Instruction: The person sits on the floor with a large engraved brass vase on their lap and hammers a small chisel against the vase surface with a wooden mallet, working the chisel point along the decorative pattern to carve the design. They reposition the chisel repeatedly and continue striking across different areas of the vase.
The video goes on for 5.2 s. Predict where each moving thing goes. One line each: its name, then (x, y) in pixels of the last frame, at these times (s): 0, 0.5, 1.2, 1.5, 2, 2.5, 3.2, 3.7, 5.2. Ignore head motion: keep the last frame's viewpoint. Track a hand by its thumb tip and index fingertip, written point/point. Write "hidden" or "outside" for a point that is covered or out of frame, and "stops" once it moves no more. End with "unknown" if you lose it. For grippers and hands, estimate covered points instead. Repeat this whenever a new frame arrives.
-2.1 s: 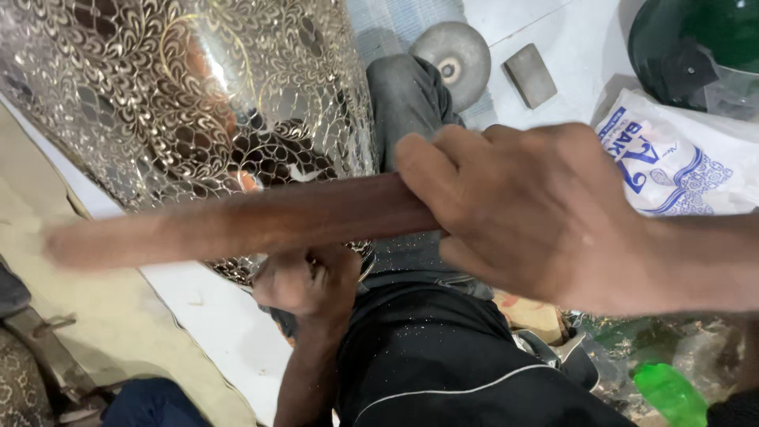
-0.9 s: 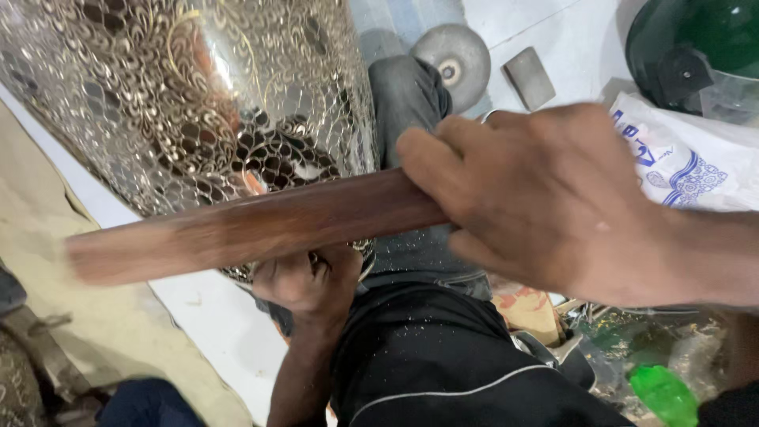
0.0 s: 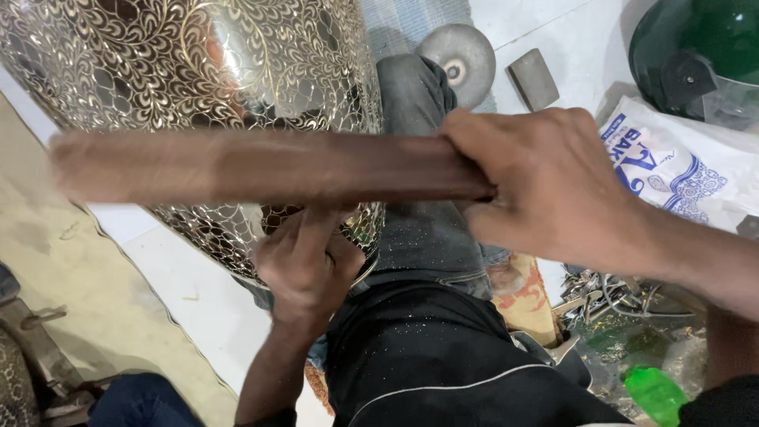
wooden mallet stick: (279, 167) (271, 166) (262, 184) (265, 184) (259, 156) (263, 115) (285, 171) (302, 158) (468, 150)
small metal chisel: hidden hidden hidden hidden hidden (346, 201) (343, 212) (344, 205) (346, 175)
left hand: (320, 228)/(328, 201) (320, 232)/(327, 191) (322, 228)/(336, 205) (321, 229)/(340, 208) (320, 226)/(337, 198) (323, 227)/(331, 175) (324, 226)/(335, 176) (324, 230)/(335, 164) (317, 219)/(335, 163)
right hand: (485, 191)/(475, 164) (497, 201)/(488, 160) (490, 202)/(478, 161) (489, 193)/(478, 149) (494, 193)/(478, 148) (482, 187)/(466, 136) (491, 184)/(484, 151) (496, 188)/(487, 146) (420, 193)/(444, 200)

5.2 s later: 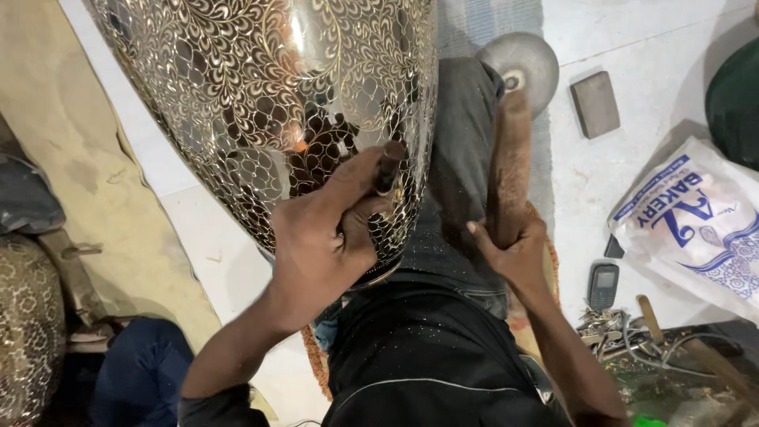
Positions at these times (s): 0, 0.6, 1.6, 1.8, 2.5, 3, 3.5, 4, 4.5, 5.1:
wooden mallet stick: (511, 166) (536, 126) (616, 74) (469, 105) (550, 70) (415, 123) (429, 116) (470, 85) (419, 142) (529, 80)
small metal chisel: (385, 172) (401, 187) (401, 182) (401, 182) (406, 180) (405, 181) (406, 179) (398, 175) (389, 182) (397, 170)
left hand: (349, 210)/(378, 159) (358, 226)/(386, 159) (356, 225)/(382, 158) (358, 223)/(386, 157) (357, 222)/(393, 158) (358, 217)/(397, 162) (354, 218)/(393, 159) (350, 208)/(387, 152) (347, 219)/(383, 152) (346, 202)/(386, 148)
right hand: (454, 201)/(476, 212) (537, 194)/(546, 183) (525, 173)/(553, 194) (533, 183)/(543, 175) (512, 189)/(524, 185) (516, 198)/(524, 174) (512, 189)/(520, 167) (507, 181)/(511, 170) (518, 182)/(526, 169) (516, 175)/(531, 165)

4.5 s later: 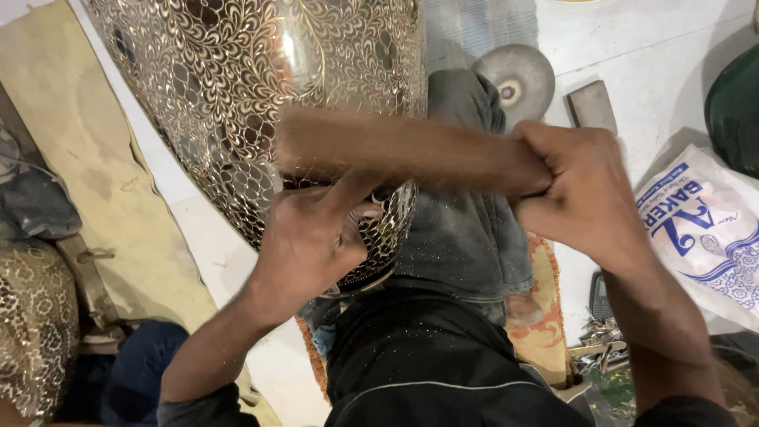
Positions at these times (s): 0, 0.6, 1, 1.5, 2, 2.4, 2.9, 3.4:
wooden mallet stick: (415, 152) (521, 92) (416, 121) (507, 96) (525, 82) (534, 72) (412, 135) (453, 107)
small metal chisel: (384, 191) (392, 179) (391, 181) (392, 180) (392, 179) (392, 180) (389, 184) (395, 180)
left hand: (344, 227)/(378, 161) (342, 210)/(380, 158) (340, 209)/(379, 156) (342, 213)/(377, 164) (340, 210)/(380, 161) (343, 208)/(382, 159) (348, 221)/(382, 165) (341, 213)/(383, 162)
right hand: (512, 191)/(520, 178) (510, 184)/(524, 174) (500, 183)/(509, 167) (505, 183)/(516, 172) (497, 178)/(511, 171) (496, 177)/(521, 179) (513, 197)/(517, 181) (514, 199)/(514, 182)

